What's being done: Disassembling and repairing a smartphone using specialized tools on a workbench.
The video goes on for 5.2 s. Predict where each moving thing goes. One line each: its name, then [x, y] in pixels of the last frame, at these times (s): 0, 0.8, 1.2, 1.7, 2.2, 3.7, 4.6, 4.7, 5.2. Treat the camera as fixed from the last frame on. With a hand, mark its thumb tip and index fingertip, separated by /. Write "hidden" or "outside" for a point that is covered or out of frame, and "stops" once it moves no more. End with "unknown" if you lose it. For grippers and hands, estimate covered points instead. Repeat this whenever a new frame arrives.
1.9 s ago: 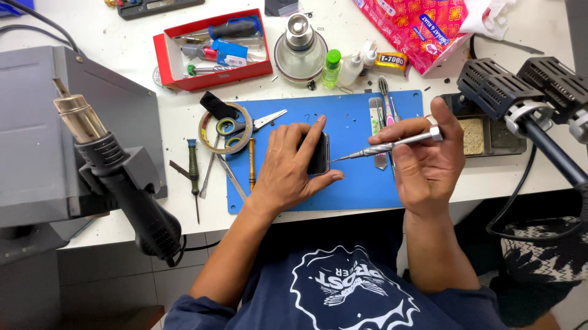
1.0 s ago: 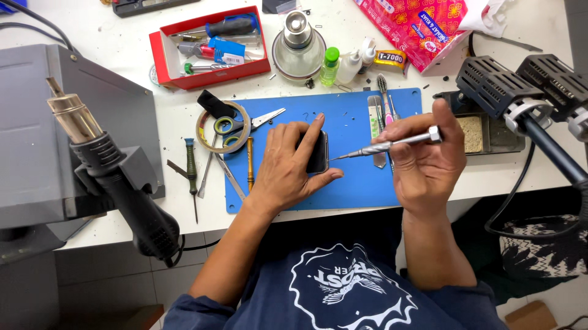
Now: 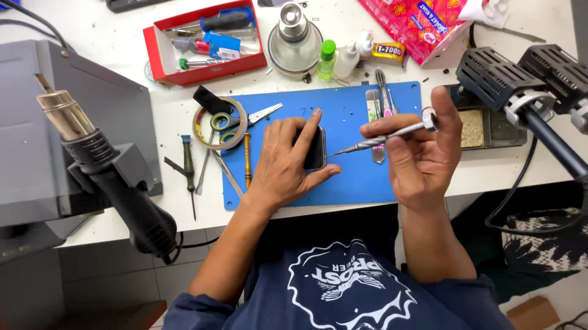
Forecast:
silver precision screwdriver: [384, 138] [385, 134] [391, 131] [348, 116] [343, 131] stops
black smartphone: [313, 148] [313, 146] [313, 147] [311, 146] [311, 146] [305, 141] [281, 148] [280, 144] [287, 143]
phone back cover: hidden hidden hidden hidden hidden hidden [283, 148] [282, 140] [287, 134]
left hand: [340, 167]/[320, 110] [339, 167]/[317, 110] [338, 167]/[315, 111] [341, 174]/[312, 104] [340, 169]/[312, 102] [339, 174]/[305, 100] [252, 130]/[267, 97] [255, 128]/[285, 98] [263, 119]/[281, 97]
right hand: [393, 143]/[432, 96] [392, 138]/[437, 90] [398, 136]/[436, 91] [333, 124]/[353, 89] [329, 141]/[324, 139] [334, 99]/[329, 102] [286, 206]/[286, 126] [287, 226]/[272, 129] [287, 233]/[281, 128]

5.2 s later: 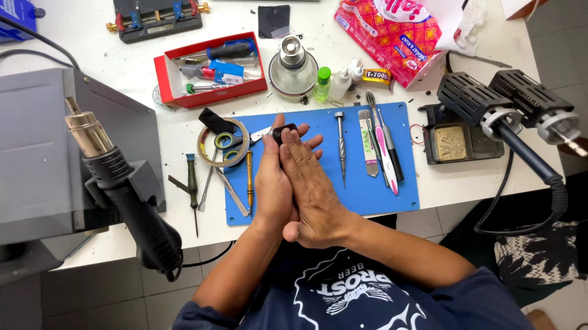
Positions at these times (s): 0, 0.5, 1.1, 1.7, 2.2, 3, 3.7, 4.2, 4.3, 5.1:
black smartphone: [288, 158] [275, 168] [282, 169] [296, 167] [308, 165] [310, 169] [305, 169] stops
phone back cover: [287, 151] [276, 166] [306, 176] [350, 131] [322, 130] [302, 122] [294, 114] [287, 115] [286, 119] [272, 121]
large tape roll: [223, 142] [223, 142] [223, 142] [223, 142] [223, 142] [223, 142] [216, 140] [201, 148] [195, 151] [190, 156]
green-handled scissors: [245, 140] [245, 140] [245, 140] [245, 140] [245, 140] [245, 140] [254, 134] [234, 137] [227, 141] [220, 146]
left hand: [264, 138]/[280, 118] [246, 147]/[264, 122] [257, 145]/[274, 128] [270, 149]/[272, 127] [285, 157]/[275, 136] [292, 158]/[279, 148] [259, 135]/[263, 132] [242, 136]/[241, 139] [236, 136]/[236, 139] [227, 136]/[226, 131]
right hand: [288, 242]/[281, 145] [281, 213]/[272, 130] [300, 180]/[299, 142] [374, 125]/[385, 116] [343, 121]/[349, 118] [325, 121]/[324, 125] [316, 116]/[318, 120] [310, 123]/[311, 127] [308, 125]/[309, 129] [293, 132]/[291, 137]

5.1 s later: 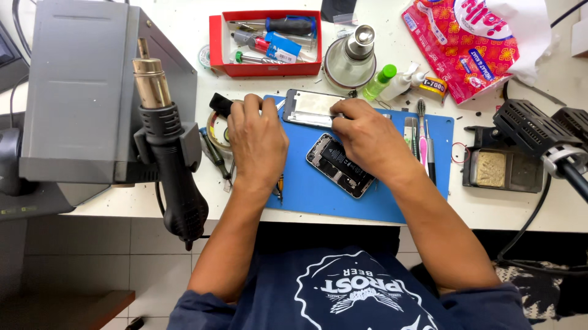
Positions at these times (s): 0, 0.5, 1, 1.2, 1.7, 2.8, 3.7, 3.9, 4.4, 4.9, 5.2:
black smartphone: [340, 166] [340, 166] [342, 164] [342, 163] [342, 163] [336, 156] [348, 164] [351, 165] [351, 166] [345, 162] [358, 164]
green-handled scissors: [257, 124] [245, 130] [266, 122] stops
left hand: [269, 116]/[269, 110] [289, 113]/[284, 101] [324, 137]/[322, 144] [325, 139]/[326, 144] [323, 140]/[318, 127] [303, 137]/[311, 132] [320, 148]/[316, 141] [324, 150]/[318, 144] [313, 133]/[312, 126] [296, 124]/[296, 116] [271, 119]/[268, 95]
right hand: [337, 125]/[334, 130] [349, 121]/[346, 128] [357, 154]/[364, 134] [335, 190]/[350, 149] [341, 180]/[351, 141] [364, 175]/[380, 135] [394, 148]/[406, 128] [388, 148]/[398, 135] [364, 154]/[376, 137] [335, 182]/[332, 148] [299, 175]/[290, 175]

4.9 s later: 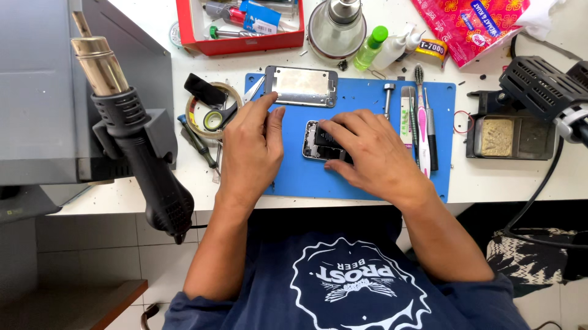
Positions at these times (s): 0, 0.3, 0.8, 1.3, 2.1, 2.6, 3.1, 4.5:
gold precision screwdriver: [267, 123] [267, 123] [280, 144] [325, 112] [383, 110] [396, 112] [408, 108] [381, 106]
left hand: [277, 105]/[278, 95] [248, 101]/[243, 74] [239, 101]/[229, 74] [306, 143]/[308, 132] [337, 139]/[342, 136] [343, 126]/[350, 125] [352, 125]/[356, 125] [328, 120]/[328, 124]
right hand: [327, 165]/[322, 128] [288, 159]/[278, 160] [284, 146]/[277, 155] [315, 115]/[309, 124] [362, 123]/[361, 117] [372, 120]/[372, 117] [384, 118]/[383, 118] [358, 113]/[358, 113]

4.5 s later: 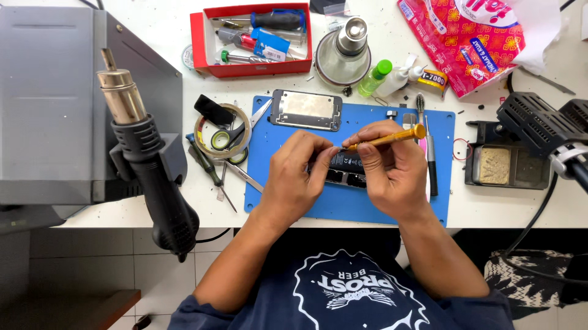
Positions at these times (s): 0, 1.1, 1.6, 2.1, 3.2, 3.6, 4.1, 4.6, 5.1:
gold precision screwdriver: [384, 139] [320, 111] [352, 103] [420, 131] [398, 149] [380, 165] [388, 158] [380, 160] [381, 159]
large tape roll: [222, 131] [205, 132] [203, 138] [224, 131] stops
left hand: [333, 147]/[332, 150] [249, 107]/[251, 103] [252, 112]/[255, 109] [352, 190]/[351, 149] [340, 177]/[338, 147] [341, 177]/[340, 147] [328, 166]/[333, 134] [322, 157]/[329, 149] [331, 159]/[335, 147]
right hand: [362, 143]/[362, 142] [305, 121]/[302, 107] [332, 112]/[330, 100] [398, 136]/[469, 94] [379, 159]/[425, 122] [367, 169]/[389, 148] [379, 164]/[391, 142] [378, 164]/[377, 145] [383, 160]/[385, 139]

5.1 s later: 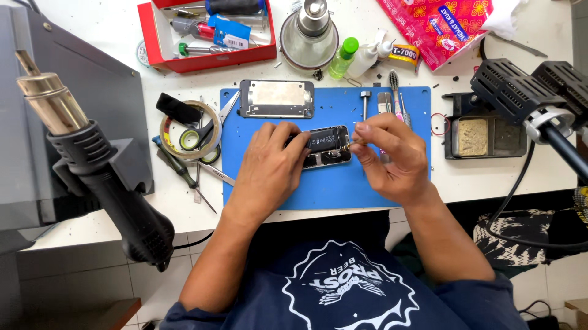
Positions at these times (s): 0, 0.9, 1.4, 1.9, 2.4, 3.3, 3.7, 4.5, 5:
gold precision screwdriver: [354, 143] [357, 139] [369, 131] [382, 122] [389, 101] [371, 114] [372, 120] [376, 116] [372, 118]
left hand: [306, 147]/[309, 135] [327, 151]/[336, 138] [336, 153]/[338, 132] [340, 147]/[340, 146] [316, 110]/[318, 109] [317, 151]/[319, 138] [317, 146]/[320, 135] [327, 152]/[328, 155] [329, 153]/[330, 153]
right hand: [356, 143]/[355, 121] [346, 147]/[352, 118] [358, 140]/[370, 108] [377, 124]/[403, 88] [386, 99]/[414, 67] [365, 113]/[386, 82] [364, 116]/[382, 87] [370, 112]/[390, 83] [369, 111]/[390, 82]

